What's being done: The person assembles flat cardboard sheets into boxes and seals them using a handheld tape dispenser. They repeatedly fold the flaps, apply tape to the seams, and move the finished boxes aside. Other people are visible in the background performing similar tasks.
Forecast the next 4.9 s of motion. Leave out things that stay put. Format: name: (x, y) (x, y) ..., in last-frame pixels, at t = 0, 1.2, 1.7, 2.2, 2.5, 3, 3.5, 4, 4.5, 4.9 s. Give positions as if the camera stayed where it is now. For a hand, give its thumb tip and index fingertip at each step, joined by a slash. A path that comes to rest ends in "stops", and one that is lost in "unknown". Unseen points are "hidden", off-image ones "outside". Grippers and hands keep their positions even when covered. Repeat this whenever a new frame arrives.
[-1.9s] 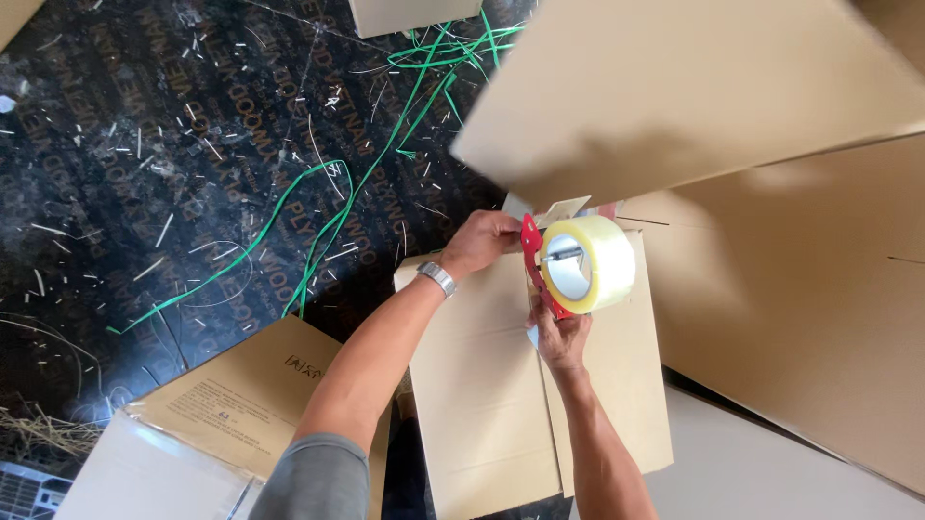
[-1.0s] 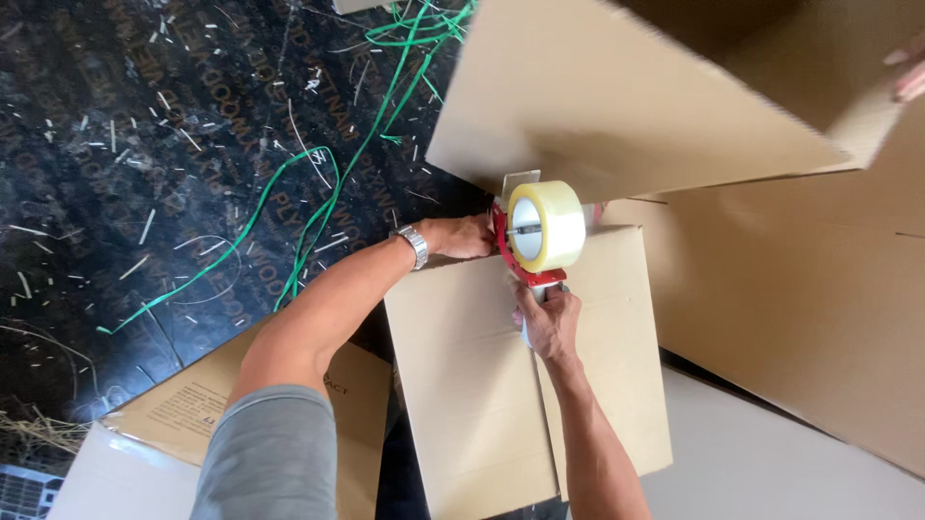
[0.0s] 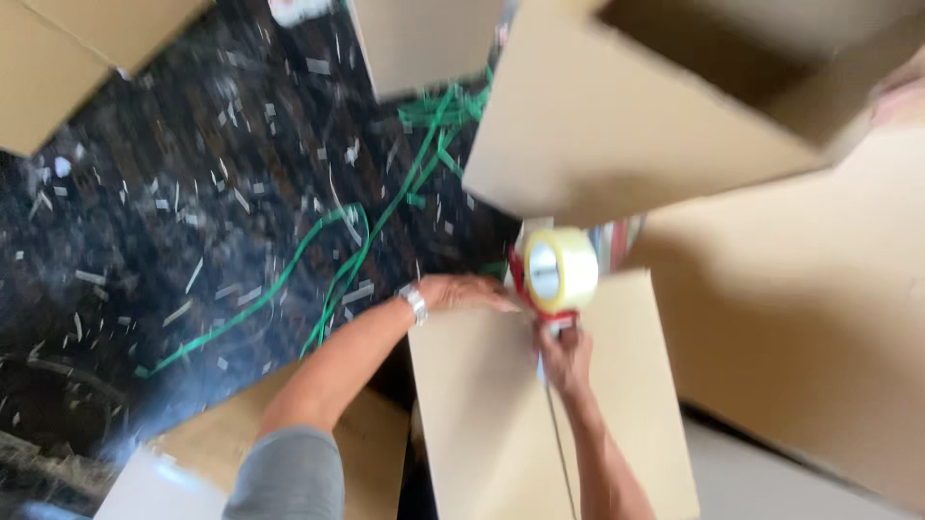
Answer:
red tape dispenser with clear tape roll: (554, 272) (536, 331) (509, 471) (494, 436) (500, 410) outside outside outside outside (449, 503)
brown cardboard box: (549, 404) (548, 276) (565, 287) (585, 299) (599, 308) (618, 338) (590, 406) (514, 411) (437, 450) (437, 450)
left hand: (502, 308)/(510, 308) (560, 186)/(536, 177) unknown
right hand: (538, 323)/(538, 338) (522, 381)/(523, 381) (491, 484)/(499, 471) (480, 433)/(486, 422) (463, 444)/(467, 441) outside outside outside outside outside

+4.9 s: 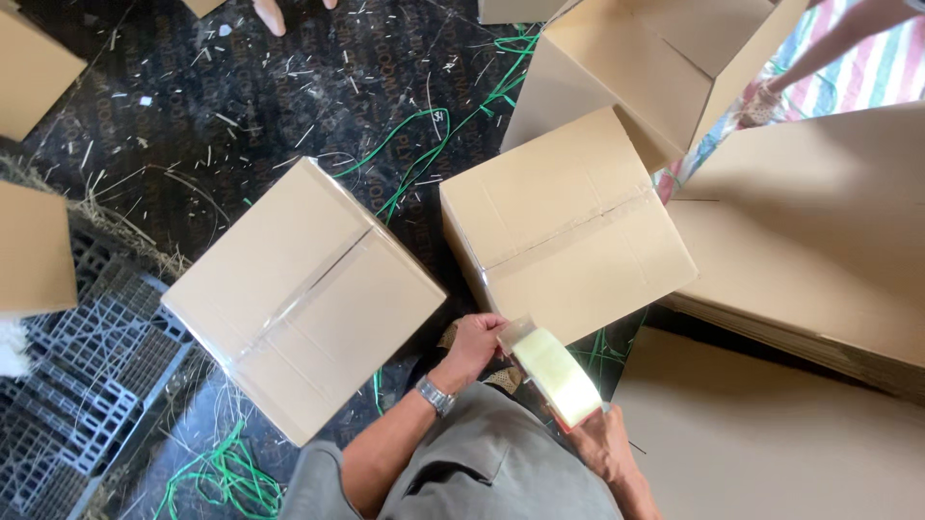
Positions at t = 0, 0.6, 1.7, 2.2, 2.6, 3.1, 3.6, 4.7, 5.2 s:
red tape dispenser with clear tape roll: (554, 376) (572, 275) (542, 262) (598, 377) (598, 356) (626, 366) (625, 180) (657, 188) (665, 185)
brown cardboard box: (568, 231) (568, 231) (568, 231) (601, 188) (626, 155) (655, 117) (633, 104) (613, 144) (619, 144)
left hand: (513, 323)/(519, 333) (505, 157)/(494, 171) (508, 153)/(501, 159) unknown
right hand: (561, 420)/(561, 404) (570, 312)/(569, 307) (546, 298)/(551, 303) (593, 396)/(593, 388) (589, 369)/(590, 358) (599, 391)/(600, 388) (594, 212)/(595, 211) (622, 222)/(623, 226) (620, 223)/(624, 221)

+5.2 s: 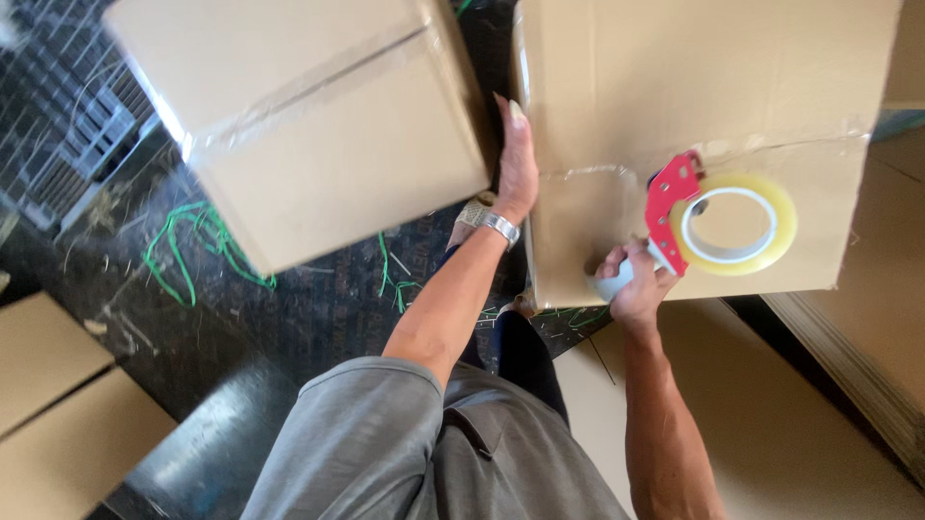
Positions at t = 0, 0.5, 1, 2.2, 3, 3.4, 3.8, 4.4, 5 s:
red tape dispenser with clear tape roll: (718, 224) (678, 184) (666, 211) (623, 254) (756, 48) (749, 45) (741, 38) (733, 175) (661, 275)
brown cardboard box: (694, 137) (659, 99) (636, 102) (581, 30) (581, 30) (581, 30) (598, 10) outside outside
left hand: (519, 127)/(496, 100) (484, 258)/(498, 255) (518, 221)/(507, 202) (707, 168)/(702, 174) outside outside outside outside outside
right hand: (631, 243)/(639, 240) (592, 215)/(600, 211) (609, 244)/(610, 237) (624, 292)/(627, 274) (741, 82)/(737, 89) (732, 75)/(729, 75) (724, 71)/(721, 74) (727, 199)/(716, 191) (649, 278)/(653, 272)

